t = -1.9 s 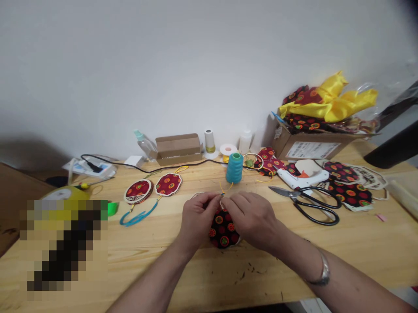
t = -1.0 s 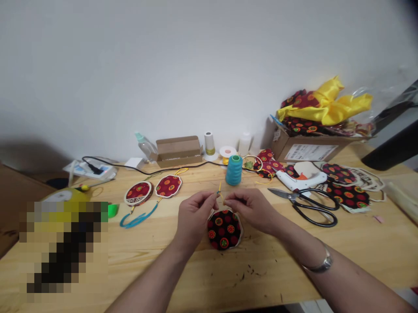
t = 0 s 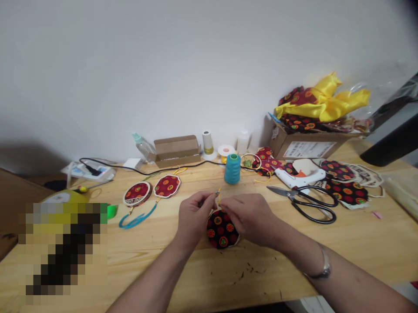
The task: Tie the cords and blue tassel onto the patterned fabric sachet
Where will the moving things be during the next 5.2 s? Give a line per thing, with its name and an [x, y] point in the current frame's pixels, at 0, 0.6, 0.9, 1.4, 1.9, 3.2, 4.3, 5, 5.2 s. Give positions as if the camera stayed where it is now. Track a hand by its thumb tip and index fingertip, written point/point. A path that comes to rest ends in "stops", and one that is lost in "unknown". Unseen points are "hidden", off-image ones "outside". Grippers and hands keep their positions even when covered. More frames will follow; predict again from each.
yellow cord loop with blue thread wrap: [217, 195] [231, 207] [221, 193] [218, 193] [221, 196] [217, 192] [236, 209] [219, 193] [217, 192]
left hand: [216, 194]/[218, 202] [228, 207]/[231, 214] [218, 196]/[221, 204] [215, 194]/[218, 203] [219, 198]/[218, 207] [215, 195]/[218, 198] [231, 211]/[234, 219] [216, 197]/[220, 201] [214, 196]/[218, 200]
right hand: [227, 208]/[223, 211] [230, 193]/[227, 197] [227, 195]/[227, 203] [226, 202]/[227, 213] [225, 199]/[224, 207] [222, 209]/[229, 221] [231, 196]/[229, 202] [219, 208]/[228, 220] [219, 206]/[222, 218]

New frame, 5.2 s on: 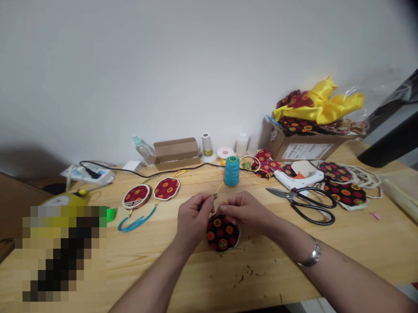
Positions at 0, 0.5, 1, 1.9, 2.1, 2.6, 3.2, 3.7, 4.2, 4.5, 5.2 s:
yellow cord loop with blue thread wrap: [216, 195] [217, 196] [217, 197] [218, 194] [218, 194] [225, 210] [221, 198] [213, 194] stops
left hand: [213, 199]/[217, 203] [214, 199]/[218, 204] [214, 200]/[218, 204] [214, 201]/[217, 203] [214, 200]/[217, 202] [221, 208]/[226, 211] [218, 200]/[219, 204] [212, 197]/[214, 200] [210, 195]/[211, 201] [210, 195]/[211, 200] [212, 194]/[215, 199]
right hand: [218, 208]/[222, 220] [218, 208]/[219, 217] [219, 207]/[220, 216] [221, 212]/[224, 224] [224, 216]/[222, 218] [229, 207]/[226, 209] [225, 202]/[223, 210] [219, 211]/[213, 220] [219, 206]/[211, 208] [216, 208]/[215, 216] [219, 217]/[221, 228]

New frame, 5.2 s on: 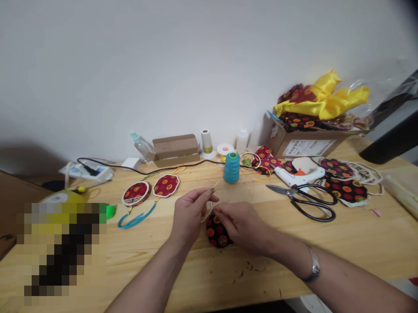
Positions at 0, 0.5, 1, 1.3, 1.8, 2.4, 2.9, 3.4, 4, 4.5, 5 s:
yellow cord loop with blue thread wrap: [213, 190] [217, 194] [219, 194] [224, 197] [218, 192] [220, 195] [225, 199] [218, 193] stops
left hand: [211, 190]/[215, 196] [216, 195]/[218, 201] [217, 196]/[218, 204] [221, 200]/[223, 206] [216, 193]/[218, 198] [218, 198]/[222, 204] [222, 203]/[225, 206] [215, 195]/[218, 204] [214, 195]/[217, 205] stops
right hand: [218, 214]/[221, 225] [225, 198]/[222, 179] [228, 193]/[228, 200] [231, 188]/[234, 201] [226, 188]/[223, 176] [226, 202]/[223, 205] [225, 199]/[226, 205] [219, 203]/[217, 209] [218, 211]/[221, 219] [217, 221]/[219, 227] [219, 224]/[221, 232]

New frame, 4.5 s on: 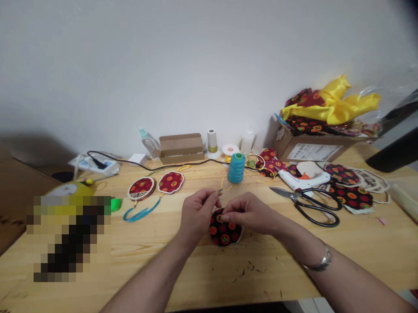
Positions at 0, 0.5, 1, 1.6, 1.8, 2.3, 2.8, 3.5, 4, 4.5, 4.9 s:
yellow cord loop with blue thread wrap: [221, 191] [220, 192] [229, 204] [225, 192] [218, 186] [217, 187] [220, 191] [231, 199] [225, 193] [220, 189] [224, 191]
left hand: [218, 194]/[222, 203] [218, 194]/[219, 204] [226, 204]/[231, 211] [222, 194]/[224, 202] [217, 190]/[219, 197] [215, 190]/[218, 197] [217, 193]/[220, 201] [226, 201]/[229, 208] [220, 196]/[225, 197] [218, 191]/[221, 194] [221, 193]/[221, 202]
right hand: [221, 219]/[223, 225] [223, 222]/[225, 230] [232, 204]/[231, 209] [230, 196]/[231, 203] [228, 203]/[232, 213] [227, 214]/[224, 220] [230, 215]/[222, 217] [232, 195]/[232, 204] [226, 198]/[221, 205] [225, 195]/[218, 198] [228, 192]/[225, 199]

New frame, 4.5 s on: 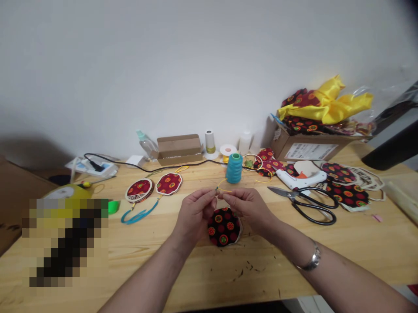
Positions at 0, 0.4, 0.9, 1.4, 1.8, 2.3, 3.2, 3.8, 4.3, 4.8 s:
yellow cord loop with blue thread wrap: [217, 190] [222, 191] [224, 191] [227, 193] [227, 194] [228, 195] [221, 192] [219, 190] [233, 206] [219, 189]
left hand: [216, 191]/[218, 195] [219, 193]/[219, 202] [221, 195]/[222, 201] [224, 198]/[228, 202] [227, 199]/[230, 205] [226, 196]/[227, 205] [221, 195]/[222, 201] [218, 194]/[220, 199] [231, 210]/[238, 217] [218, 193]/[221, 200]
right hand: [222, 196]/[216, 198] [226, 192]/[223, 200] [222, 202]/[213, 194] [223, 196]/[219, 193] [226, 194]/[228, 197] [227, 194]/[228, 197] [222, 198]/[218, 200] [226, 207]/[224, 208] [233, 202]/[227, 203] [226, 198]/[230, 209]

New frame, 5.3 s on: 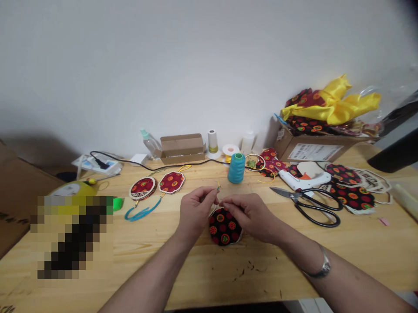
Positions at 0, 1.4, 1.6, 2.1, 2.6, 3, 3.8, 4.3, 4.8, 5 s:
yellow cord loop with blue thread wrap: [218, 189] [217, 185] [218, 186] [219, 189] [233, 205] [225, 193] [216, 185] [211, 180] stops
left hand: [218, 191]/[220, 197] [216, 188]/[218, 196] [217, 188]/[218, 197] [218, 190]/[221, 197] [230, 206]/[234, 210] [222, 194]/[224, 198] [215, 186]/[218, 190] [210, 184]/[211, 187] [205, 183]/[208, 185] [206, 183]/[210, 185]
right hand: [226, 205]/[225, 217] [230, 197]/[227, 203] [229, 203]/[229, 213] [228, 209]/[232, 220] [237, 201]/[232, 203] [231, 196]/[232, 206] [226, 208]/[227, 219] [256, 193]/[245, 189] [325, 211]/[314, 203] [310, 216]/[319, 218]

